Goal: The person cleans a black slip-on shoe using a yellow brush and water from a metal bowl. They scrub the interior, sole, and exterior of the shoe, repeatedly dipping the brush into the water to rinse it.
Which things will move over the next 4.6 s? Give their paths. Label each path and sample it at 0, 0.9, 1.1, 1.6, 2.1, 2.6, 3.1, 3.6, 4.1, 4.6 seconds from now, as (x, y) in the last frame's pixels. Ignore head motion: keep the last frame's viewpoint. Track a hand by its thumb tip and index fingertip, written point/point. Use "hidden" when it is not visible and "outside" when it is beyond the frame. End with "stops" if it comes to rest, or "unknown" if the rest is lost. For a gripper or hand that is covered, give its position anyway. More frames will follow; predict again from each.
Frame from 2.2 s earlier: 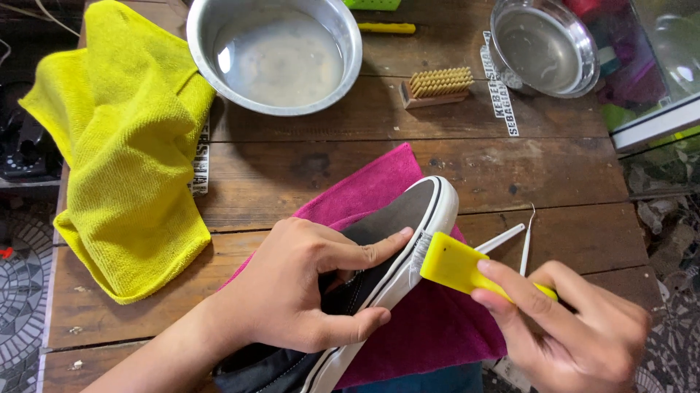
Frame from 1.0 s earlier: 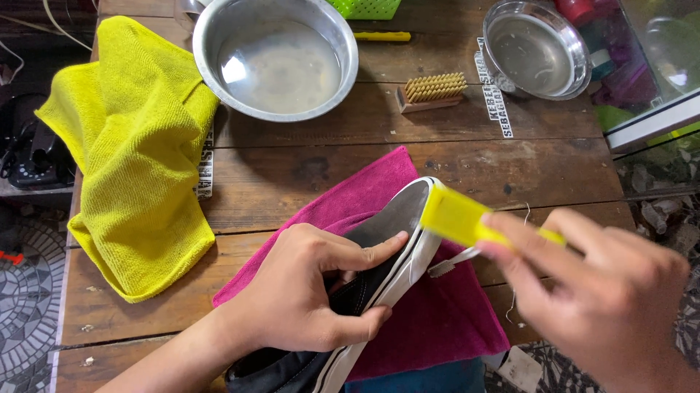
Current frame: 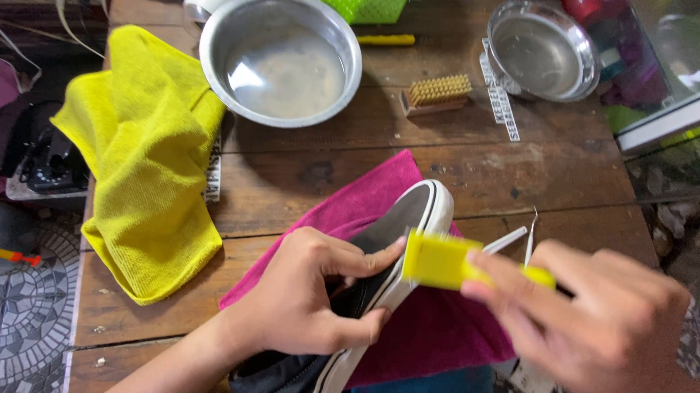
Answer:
black slip-on shoe with white sole: (359, 295) (364, 300) (359, 297) (360, 299) (363, 304) (361, 305) (361, 302) (365, 302) (368, 311) (362, 303)
yellow scrub brush: (464, 265) (467, 267) (479, 240) (459, 281) (455, 286) (459, 282) (466, 274) (465, 260) (473, 251) (477, 241)
left hand: (382, 317)/(414, 250) (385, 322)/(423, 264) (386, 319)/(423, 254) (385, 319)/(420, 259) (385, 325)/(416, 243) (383, 321)/(419, 251) (385, 319)/(421, 250) (387, 321)/(426, 258) (387, 328)/(403, 276) (385, 320)/(404, 272)
right hand: (476, 268)/(476, 246) (487, 269)/(484, 249) (490, 263)/(486, 244) (478, 282)/(475, 256) (470, 282)/(471, 259) (477, 272)/(474, 253) (483, 266)/(476, 244) (482, 257)/(477, 236) (485, 254)/(482, 236) (485, 248)/(484, 234)

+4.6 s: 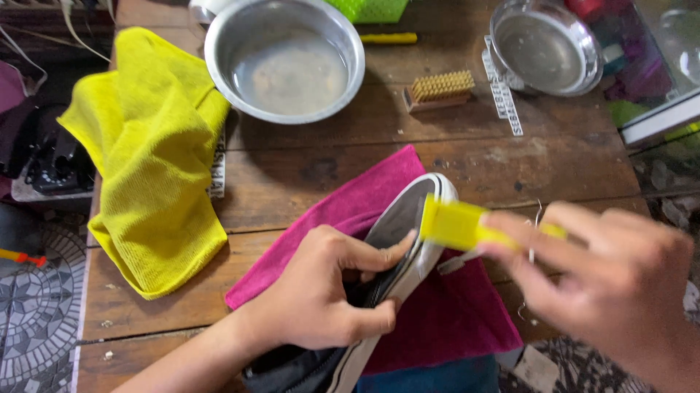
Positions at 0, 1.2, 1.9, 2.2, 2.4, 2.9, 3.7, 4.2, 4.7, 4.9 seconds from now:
black slip-on shoe with white sole: (365, 291) (362, 294) (362, 282) (370, 290) (373, 295) (365, 295) (342, 262) (338, 261) (344, 256) (346, 262)
yellow scrub brush: (479, 228) (482, 212) (465, 221) (462, 246) (456, 263) (466, 239) (449, 246) (421, 238) (433, 227) (459, 176)
left hand: (389, 307)/(406, 261) (387, 304)/(430, 248) (387, 303)/(390, 278) (392, 305)/(417, 265) (399, 304)/(378, 298) (396, 301)/(416, 255) (365, 276)/(388, 233) (364, 273)/(391, 225) (371, 274)/(399, 223) (372, 277)/(400, 233)
right hand: (487, 235)/(486, 221) (482, 244)/(482, 221) (477, 248)/(469, 228) (479, 241)/(474, 217) (474, 249)/(470, 230) (480, 236)/(478, 215) (473, 218)/(496, 240) (444, 183)/(482, 219) (448, 188)/(493, 228) (475, 147)/(504, 184)

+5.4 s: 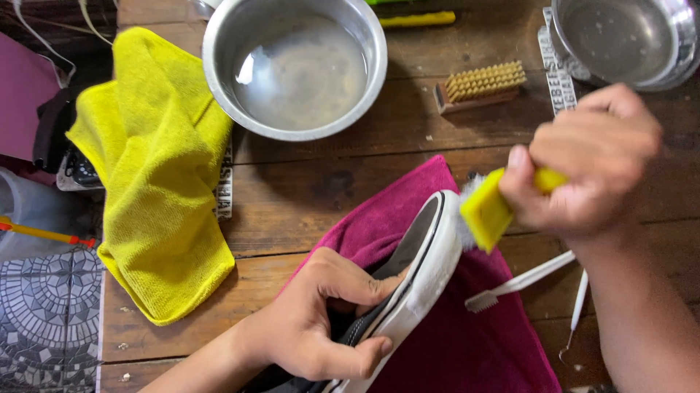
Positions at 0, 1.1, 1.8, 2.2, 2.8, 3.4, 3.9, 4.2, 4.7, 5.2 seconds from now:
black slip-on shoe with white sole: (374, 310) (391, 317) (384, 316) (386, 316) (377, 314) (366, 317) (365, 313) (383, 334) (424, 347) (345, 311)
yellow scrub brush: (503, 199) (504, 240) (499, 219) (474, 285) (484, 235) (482, 230) (483, 169) (571, 139) (559, 109) (539, 114)
left hand: (394, 341)/(417, 299) (404, 356)/(437, 291) (400, 351)/(434, 283) (400, 352)/(429, 291) (397, 345)/(366, 311) (394, 341)/(342, 324) (394, 338)/(383, 307) (412, 377)/(429, 288) outside (376, 381)/(386, 370)
right hand: (515, 154)/(555, 205) (508, 173)/(543, 227) (501, 163)/(534, 217) (503, 213)/(519, 256) (509, 173)/(530, 228) (509, 187)/(536, 258) (503, 120)/(529, 184) (584, 86)/(583, 154) (592, 74)/(588, 120) (569, 73)/(569, 120)

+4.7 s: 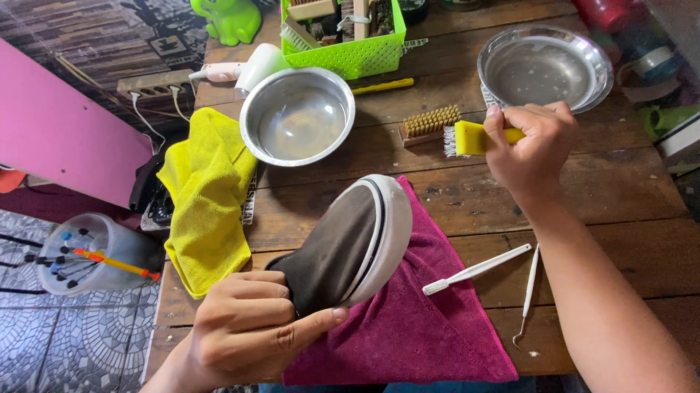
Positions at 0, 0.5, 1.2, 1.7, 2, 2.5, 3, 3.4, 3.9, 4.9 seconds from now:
black slip-on shoe with white sole: (328, 257) (307, 266) (291, 232) (273, 259) (276, 257) (309, 219) (346, 227) (347, 221) (355, 243) (339, 243)
yellow scrub brush: (481, 138) (470, 142) (463, 148) (464, 148) (474, 145) (514, 155) (456, 280) (478, 233) (576, 106) (573, 87)
left hand: (332, 321)/(345, 309) (326, 316)/(336, 313) (290, 268)/(274, 287) (288, 276)/(239, 302) (283, 251)/(254, 269) (314, 185)/(276, 204) (352, 192)/(300, 218) (358, 192)/(308, 220) (392, 232)/(342, 246) (371, 236)/(319, 232)
right hand: (494, 111)/(506, 143) (481, 113)/(496, 145) (471, 119)/(493, 150) (476, 117)/(493, 145) (481, 113)/(508, 145) (541, 109)/(544, 153) (478, 231)/(493, 257) (495, 204)/(512, 227) (608, 77)/(613, 117) (583, 100)/(589, 75)

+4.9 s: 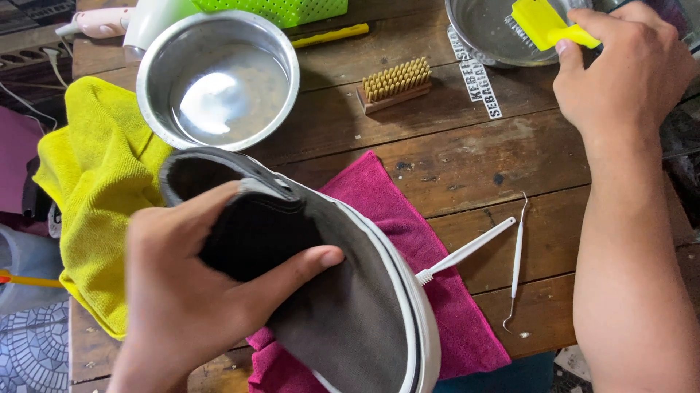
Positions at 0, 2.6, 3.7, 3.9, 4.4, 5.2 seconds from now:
black slip-on shoe with white sole: (301, 267) (252, 245) (246, 236) stops
yellow scrub brush: (556, 28) (458, 299) (421, 278) (405, 301) (386, 321) (385, 319)
left hand: (344, 250)/(270, 256) (323, 255)/(247, 209) (347, 268)/(343, 238) stops
right hand: (566, 45)/(574, 12) (468, 287)/(468, 275) (400, 277)/(427, 272) (396, 308)/(412, 296) (387, 311)/(401, 303) (378, 327)/(400, 298)

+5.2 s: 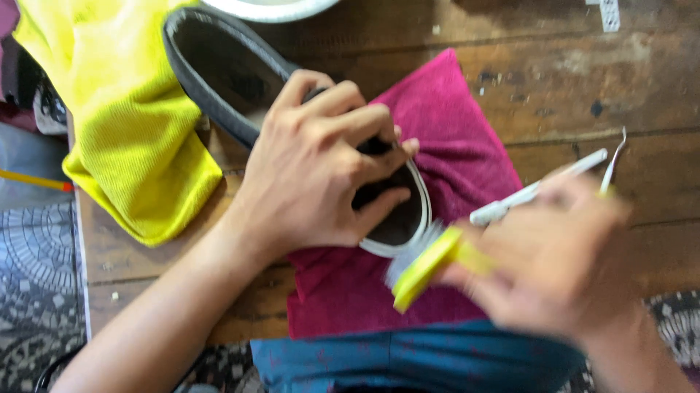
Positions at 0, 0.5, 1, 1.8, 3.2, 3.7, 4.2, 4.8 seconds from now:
yellow scrub brush: (448, 251) (435, 266) (435, 264) (465, 246) (443, 269) (476, 231) (457, 187) (461, 180)
left hand: (417, 189)/(417, 152) (418, 191)/(412, 154) (416, 191)/(414, 156) (418, 192)/(418, 158) (418, 190)/(413, 154) (418, 201)/(415, 164) (411, 199)/(428, 115) (414, 183)/(421, 125)
right hand: (439, 258)/(469, 230) (429, 270)/(465, 238) (425, 264)/(456, 247) (443, 254)/(460, 244) (408, 273)/(447, 293) (454, 240)/(492, 229) (448, 184)/(473, 186) (445, 199)/(496, 180)

